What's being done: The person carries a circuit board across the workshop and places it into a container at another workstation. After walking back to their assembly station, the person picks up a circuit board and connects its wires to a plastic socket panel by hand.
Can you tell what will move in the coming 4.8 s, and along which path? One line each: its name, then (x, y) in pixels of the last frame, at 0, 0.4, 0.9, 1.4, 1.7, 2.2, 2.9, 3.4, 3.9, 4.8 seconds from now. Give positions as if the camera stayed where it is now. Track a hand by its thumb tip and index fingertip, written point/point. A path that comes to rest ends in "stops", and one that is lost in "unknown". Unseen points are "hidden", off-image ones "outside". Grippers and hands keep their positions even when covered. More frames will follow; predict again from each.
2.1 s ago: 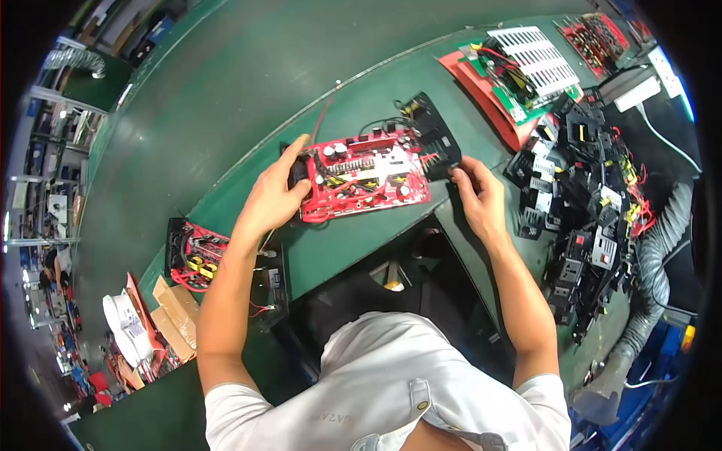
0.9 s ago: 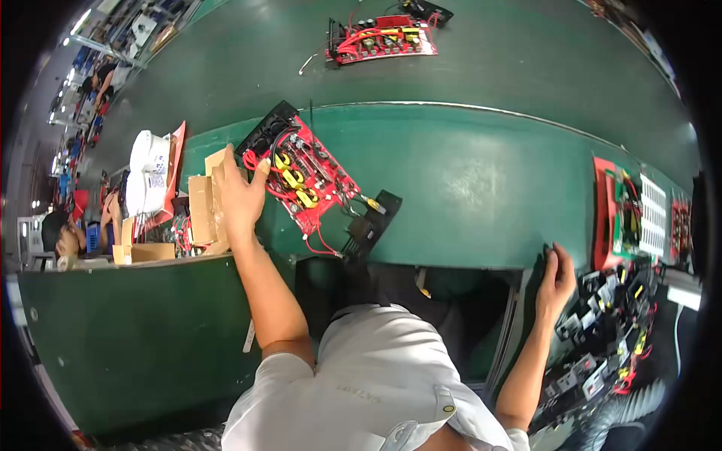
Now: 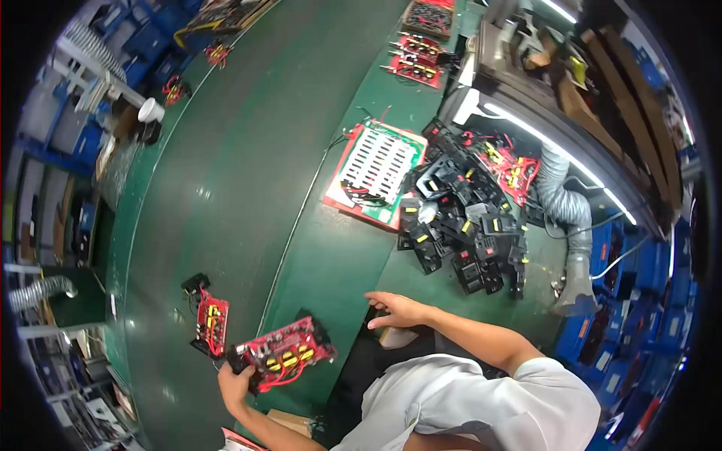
red circuit board with yellow transformers and black end panels: (282, 353) (414, 303) (491, 298) (532, 304) (550, 324) (591, 358) (605, 385) (631, 351) (650, 317) (655, 240)
left hand: (251, 370)/(242, 363) (359, 315)/(356, 302) (467, 291)/(465, 280) (499, 284)/(501, 274) (545, 302)/(543, 291) (594, 348)/(592, 341) (623, 373)/(622, 369) (638, 333)/(637, 331) (652, 305)/(650, 301) (657, 245)/(654, 236)
right hand: (371, 323)/(368, 296) (483, 284)/(471, 253) (522, 302)/(513, 296) (536, 332)/(527, 324) (545, 348)/(540, 339) (596, 372)/(599, 364) (590, 423)/(596, 406) (628, 380)/(626, 378) (654, 343)/(653, 342) (668, 243)/(665, 238)

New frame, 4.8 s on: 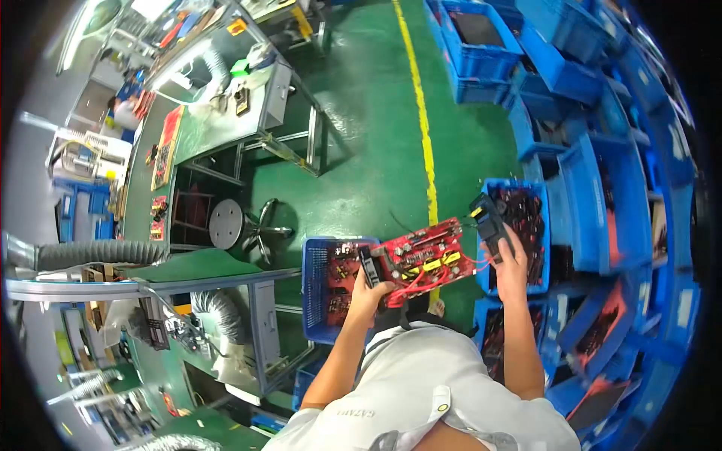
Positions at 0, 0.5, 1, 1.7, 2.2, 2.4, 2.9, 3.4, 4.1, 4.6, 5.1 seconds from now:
red circuit board with yellow transformers and black end panels: (424, 258) (364, 87) (367, 24) outside outside outside outside outside stops
left hand: (391, 285)/(381, 265) (342, 105)/(333, 97) (352, 33)/(345, 33) outside outside outside outside outside stops
right hand: (503, 240)/(501, 225) (429, 172)/(429, 186) (418, 31)/(411, 43) outside outside outside outside outside outside outside outside

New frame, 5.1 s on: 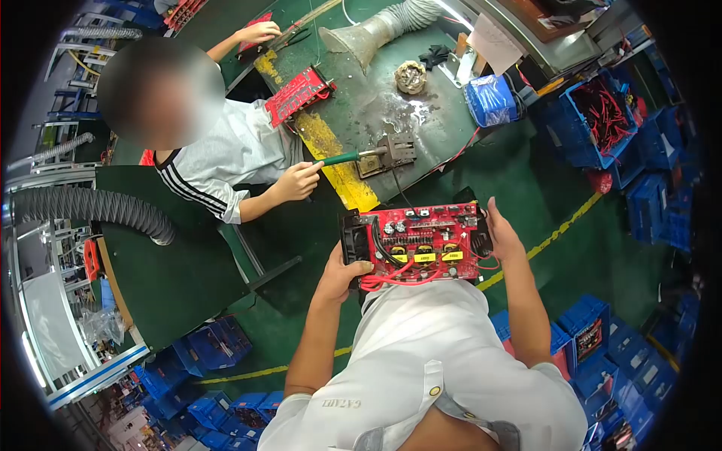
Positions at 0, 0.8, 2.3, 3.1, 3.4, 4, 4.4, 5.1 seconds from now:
red circuit board with yellow transformers and black end panels: (420, 246) (339, 175) (293, 140) (318, 128) (319, 127) (325, 125) stops
left hand: (371, 267)/(367, 239) (296, 208)/(295, 189) (248, 155)/(253, 145) (293, 144)/(291, 134) (299, 143)/(295, 133) (254, 181)/(251, 176) (333, 322)/(329, 320) (308, 367)/(305, 362)
right hand: (487, 200)/(463, 210) (419, 132)/(413, 122) (336, 100)/(352, 107) (395, 107)/(405, 101) (447, 171)/(453, 165) (390, 141)/(391, 132) (353, 214)/(350, 206) (334, 354)/(334, 342)

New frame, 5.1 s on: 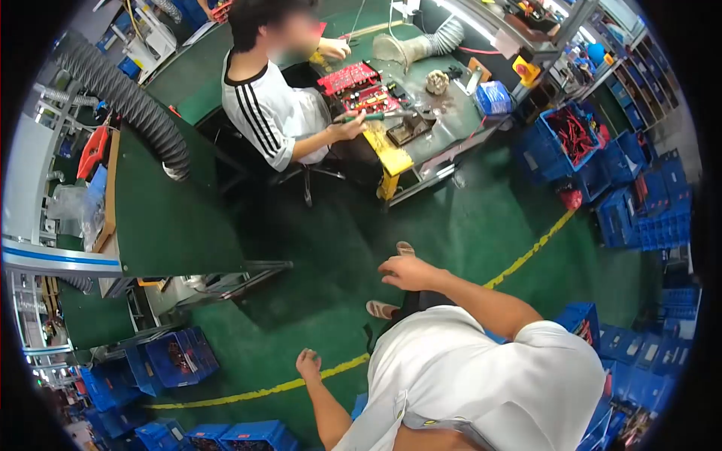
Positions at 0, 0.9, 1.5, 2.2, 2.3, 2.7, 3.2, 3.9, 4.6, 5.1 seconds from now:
left hand: (314, 354)/(309, 350) (326, 356)/(324, 351) (329, 277)/(327, 275) (320, 251)/(320, 249) (318, 240)/(318, 239) (354, 94)/(352, 90) (360, 82)/(361, 83) (335, 92)/(334, 71) (337, 88)/(333, 69) (316, 80)/(319, 76)
right hand: (385, 283)/(382, 273) (388, 277)/(387, 266) (413, 195)/(413, 192) (444, 219)/(443, 222) (442, 206)/(441, 209) (451, 215)/(450, 219) (468, 248)/(465, 251) (439, 215)/(437, 220) (437, 211)/(435, 215) (439, 209)/(438, 213)

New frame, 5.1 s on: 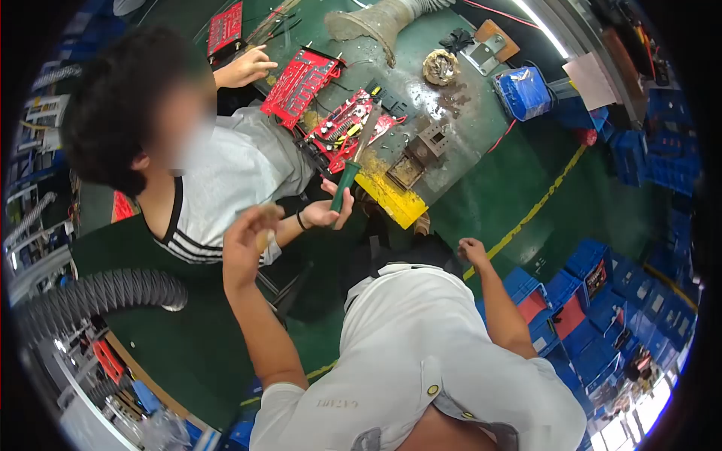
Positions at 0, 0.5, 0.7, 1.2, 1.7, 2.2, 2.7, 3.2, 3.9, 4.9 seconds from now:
red circuit board with yellow transformers and black end panels: (351, 131) (351, 131) (351, 131) (351, 131) (351, 131) (351, 131) (351, 131) (351, 131) (361, 131) (521, 244)
left hand: (276, 238)/(272, 208) (410, 296)/(414, 275) (398, 277)/(394, 259) (362, 207)/(357, 201) (356, 205)/(352, 200) (356, 229)/(355, 224) (352, 231)/(352, 225) (333, 184)/(331, 175) (329, 155)/(333, 154) (479, 249)/(481, 233)
right hand: (460, 241)/(458, 242) (495, 255)/(493, 257) (497, 267)/(495, 270) (505, 268)/(502, 270) (491, 276)/(488, 277) (486, 276)/(483, 277) (480, 269)/(478, 270) (487, 270)/(486, 270) (485, 286)/(483, 286) (571, 271)/(557, 250)

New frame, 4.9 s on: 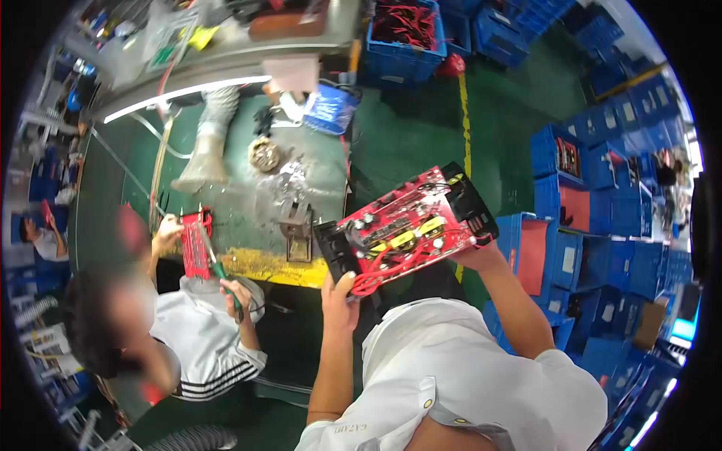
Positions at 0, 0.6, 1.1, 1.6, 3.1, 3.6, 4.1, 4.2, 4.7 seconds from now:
red circuit board with yellow transformers and black end panels: (402, 230) (479, 108) (440, 47) (407, 15) (388, 2) (390, 5) (395, 2) outside outside
left hand: (346, 273)/(347, 258) (465, 110)/(450, 100) (434, 26)/(416, 22) (404, 3)/(394, 5) outside outside outside outside outside
right hand: (471, 204)/(441, 201) (549, 108)/(528, 105) (481, 48)/(477, 49) (433, 4)/(428, 5) outside outside outside outside outside

